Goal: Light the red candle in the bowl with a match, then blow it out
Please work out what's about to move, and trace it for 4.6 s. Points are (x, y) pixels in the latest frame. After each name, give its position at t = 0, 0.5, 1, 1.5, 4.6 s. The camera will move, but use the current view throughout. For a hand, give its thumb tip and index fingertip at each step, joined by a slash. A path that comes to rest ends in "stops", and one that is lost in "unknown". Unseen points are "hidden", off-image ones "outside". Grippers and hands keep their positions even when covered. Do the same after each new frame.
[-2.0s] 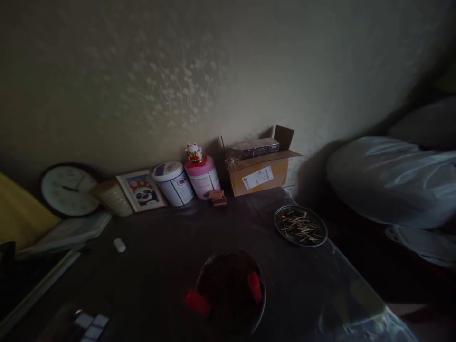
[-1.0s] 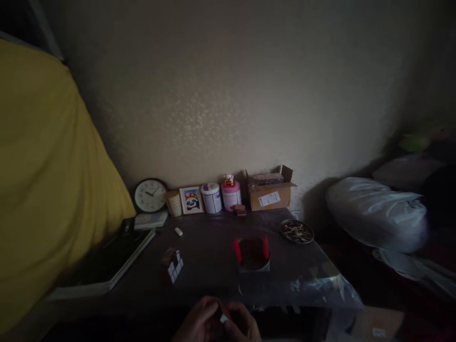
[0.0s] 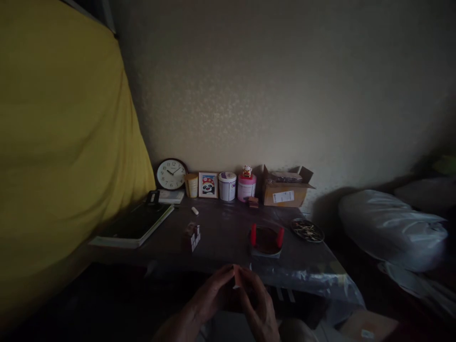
left hand: (235, 269)/(242, 271) (232, 268)/(241, 269) (231, 268)/(238, 265) (231, 270)/(238, 263) (236, 287)/(243, 286)
right hand: (241, 287)/(239, 270) (239, 287)/(239, 270) (238, 286)/(236, 268) (241, 285)/(237, 274) (242, 297)/(242, 296)

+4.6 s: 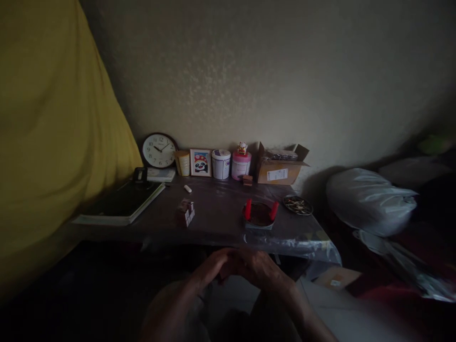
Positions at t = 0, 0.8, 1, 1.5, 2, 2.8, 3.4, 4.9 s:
small brown matchbox: hidden hidden hidden (229, 263) (230, 257) (225, 253) (227, 255) (231, 248)
left hand: (233, 255)/(240, 254) (234, 256)/(239, 257) (234, 253)/(240, 254) (232, 252)/(241, 249) (229, 248)/(237, 243) (222, 245)/(229, 238) (228, 247)/(229, 249) (233, 247)/(234, 242)
right hand: (238, 263)/(238, 262) (236, 260)/(232, 258) (236, 256)/(231, 258) (239, 249)/(237, 253) (249, 245)/(247, 247) (228, 266)/(233, 245) (227, 266)/(228, 248) unknown

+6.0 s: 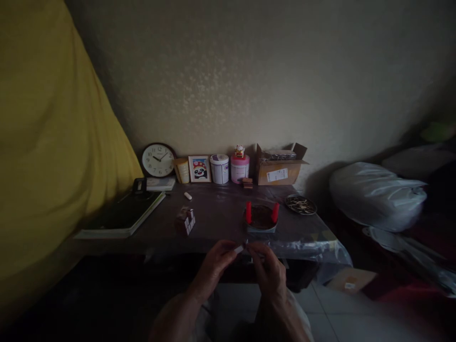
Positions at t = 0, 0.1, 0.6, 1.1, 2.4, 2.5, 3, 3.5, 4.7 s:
wooden match: (246, 247) (246, 247) (248, 245) (264, 235) (282, 225) (282, 223) (282, 215) (286, 204) (282, 204)
right hand: (253, 252)/(250, 250) (253, 252)/(249, 249) (261, 251)/(256, 248) (270, 238)/(267, 238) (289, 226)/(285, 229) (288, 226)/(285, 228) (289, 217)/(286, 216) (293, 206)/(291, 207) (288, 204)/(285, 206)

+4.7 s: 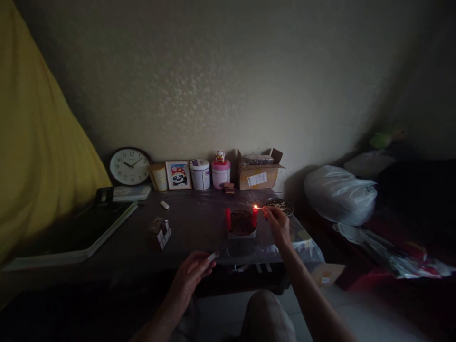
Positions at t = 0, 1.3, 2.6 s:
wooden match: (259, 208) (268, 206) (314, 202)
right hand: (264, 208)/(263, 210) (277, 203)/(275, 207) (316, 207)/(313, 212)

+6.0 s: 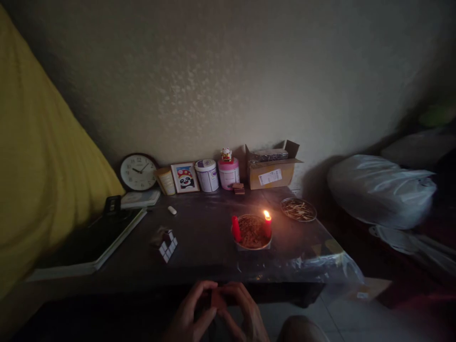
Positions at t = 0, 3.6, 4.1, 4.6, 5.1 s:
right hand: (219, 312)/(218, 296) (276, 238)/(263, 250) unknown

